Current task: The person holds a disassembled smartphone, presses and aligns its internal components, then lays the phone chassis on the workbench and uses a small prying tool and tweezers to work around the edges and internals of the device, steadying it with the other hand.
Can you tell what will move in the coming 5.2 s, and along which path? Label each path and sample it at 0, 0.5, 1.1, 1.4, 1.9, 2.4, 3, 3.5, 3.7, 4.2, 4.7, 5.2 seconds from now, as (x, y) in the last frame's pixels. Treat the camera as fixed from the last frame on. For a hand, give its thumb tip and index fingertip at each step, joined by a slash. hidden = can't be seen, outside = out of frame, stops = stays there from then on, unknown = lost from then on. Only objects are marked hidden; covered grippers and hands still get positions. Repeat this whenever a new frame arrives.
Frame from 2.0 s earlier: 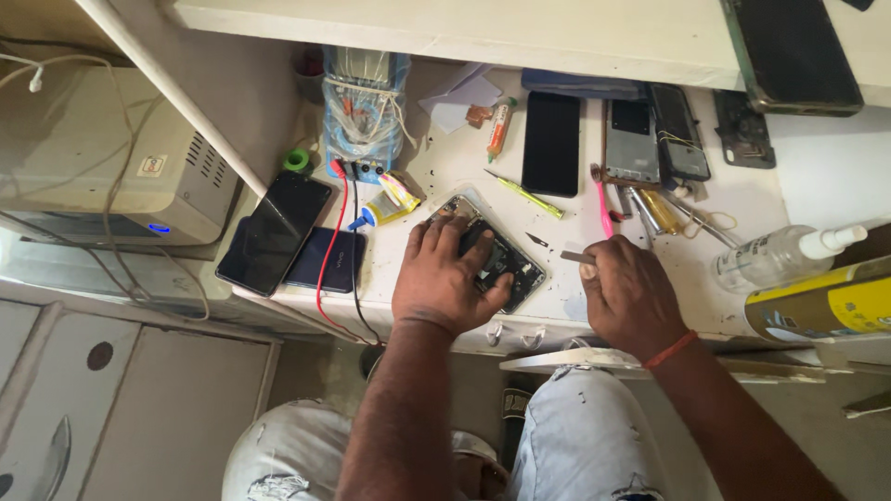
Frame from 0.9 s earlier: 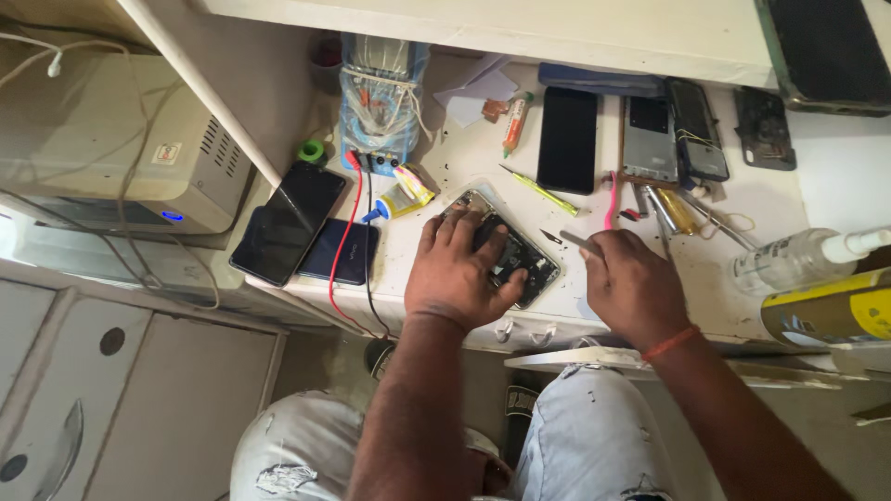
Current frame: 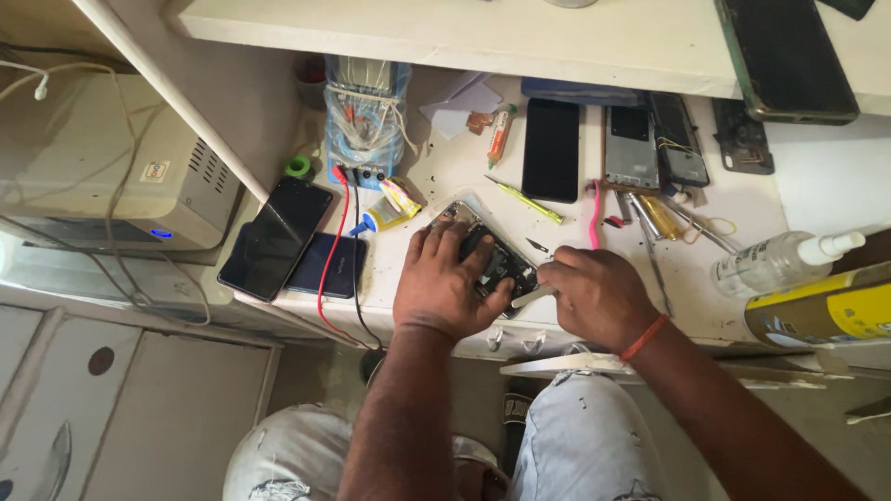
thin metal prying tool: (537, 294) (567, 309) (532, 292) (533, 294) (542, 298) (572, 294) (550, 307) (548, 318) (543, 327) (542, 335) (679, 288) (627, 300)
right hand: (564, 286)/(547, 283) (569, 298)/(558, 282) (550, 288)/(552, 280) (550, 289)/(551, 274) (554, 300)/(555, 270) (572, 294)/(576, 280) (549, 297)/(535, 272) (554, 306)/(538, 291) (563, 310)/(538, 296) (556, 316)/(528, 302) (674, 250)/(618, 257) (584, 280)/(582, 281)

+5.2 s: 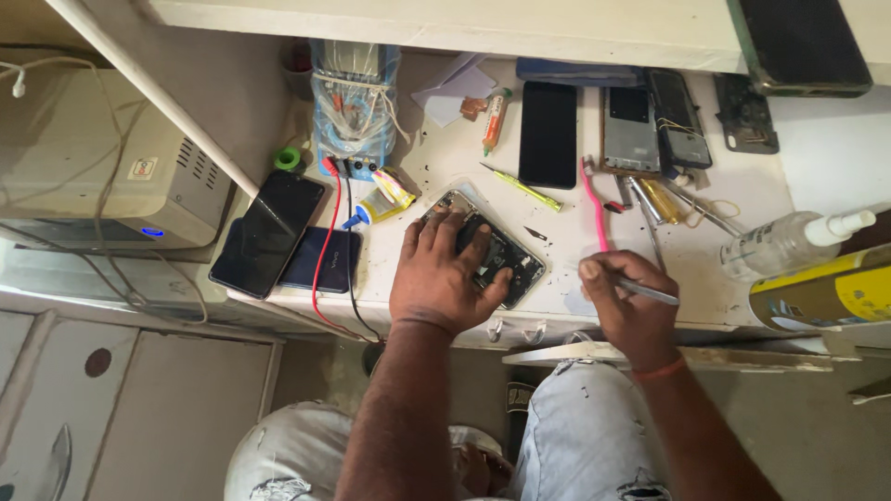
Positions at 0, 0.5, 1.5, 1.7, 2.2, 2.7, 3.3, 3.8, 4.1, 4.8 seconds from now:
thin metal prying tool: (633, 287) (600, 281) (597, 247) (598, 244) (581, 247) (579, 252) (567, 256) (564, 263) (563, 265) (556, 268)
right hand: (589, 267)/(586, 268) (566, 276)/(566, 271) (563, 253)/(566, 258) (562, 248)/(562, 255) (551, 257)/(555, 259) (552, 262)/(553, 266) (538, 270)/(541, 268) (534, 275)/(536, 281) (530, 279)/(532, 280) (527, 284)/(526, 289)

